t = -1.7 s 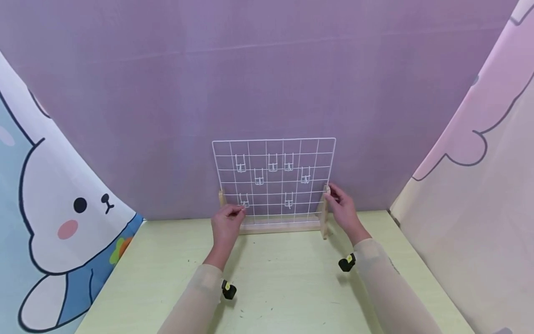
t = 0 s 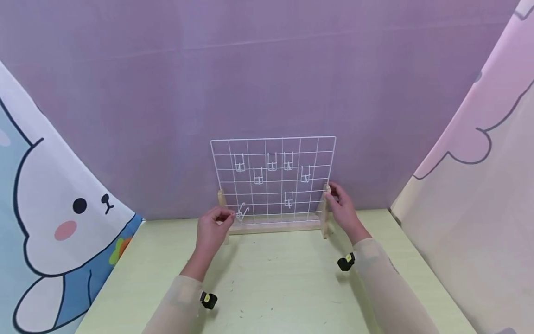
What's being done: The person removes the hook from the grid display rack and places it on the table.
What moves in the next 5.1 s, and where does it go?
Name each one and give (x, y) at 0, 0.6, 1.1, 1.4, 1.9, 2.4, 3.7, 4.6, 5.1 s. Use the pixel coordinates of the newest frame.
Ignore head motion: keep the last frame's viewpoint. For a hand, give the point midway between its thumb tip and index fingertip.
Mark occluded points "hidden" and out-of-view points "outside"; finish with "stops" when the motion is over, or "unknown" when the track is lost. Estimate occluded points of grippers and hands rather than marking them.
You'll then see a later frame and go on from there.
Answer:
white wire hook: (242, 212) (241, 222) (241, 230) (241, 232) (241, 233) (241, 236) (240, 239) stops
left hand: (233, 216) (233, 219) (234, 226) (234, 229) (235, 232) (235, 234) (235, 234) (234, 233) (238, 226)

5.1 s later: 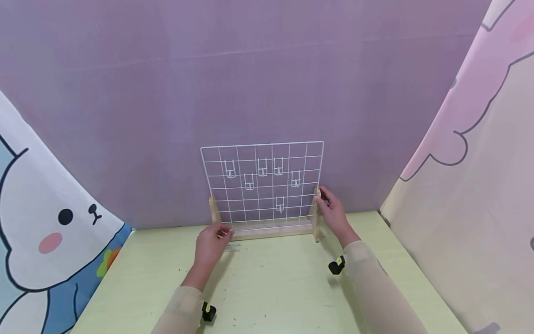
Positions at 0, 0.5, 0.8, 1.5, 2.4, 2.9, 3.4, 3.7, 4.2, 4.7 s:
left hand: (230, 231) (232, 225) (233, 219) (230, 199) (228, 177) (229, 175) (229, 175) (229, 175) (226, 172) (224, 171)

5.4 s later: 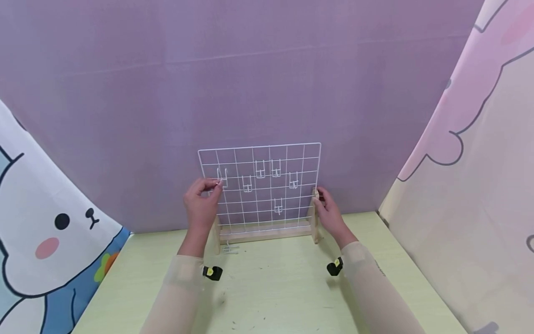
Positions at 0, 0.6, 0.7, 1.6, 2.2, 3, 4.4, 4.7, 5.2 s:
white wire hook: (222, 177) (223, 188) (224, 189) (233, 202) (238, 208) (243, 214) (251, 225) stops
left hand: (218, 184) (220, 192) (220, 194) (227, 206) (231, 210) (236, 215) (244, 222) stops

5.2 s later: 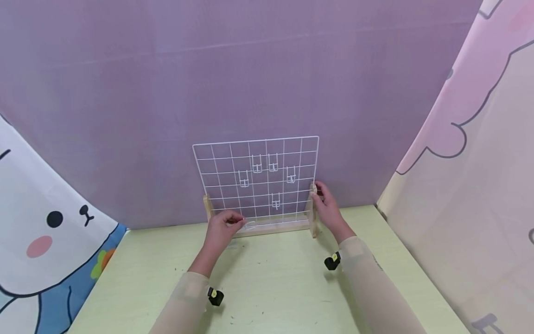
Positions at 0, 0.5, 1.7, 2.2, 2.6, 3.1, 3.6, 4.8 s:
white wire hook: (249, 225) (250, 228) (250, 232) (249, 233) (249, 234) (249, 236) stops
left hand: (243, 221) (244, 225) (244, 229) (244, 230) (244, 231) stops

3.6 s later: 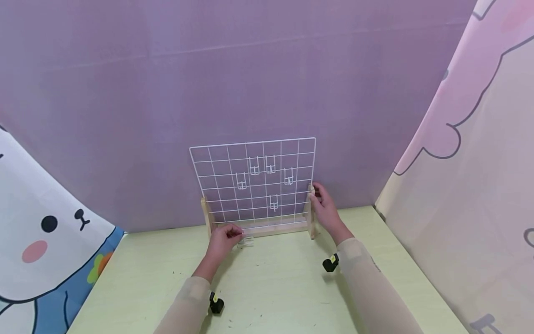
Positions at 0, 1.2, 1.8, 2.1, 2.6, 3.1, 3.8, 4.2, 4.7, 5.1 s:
left hand: (241, 236) (241, 237) (240, 234) (241, 231) (241, 225) (240, 218) (239, 201) (240, 193) stops

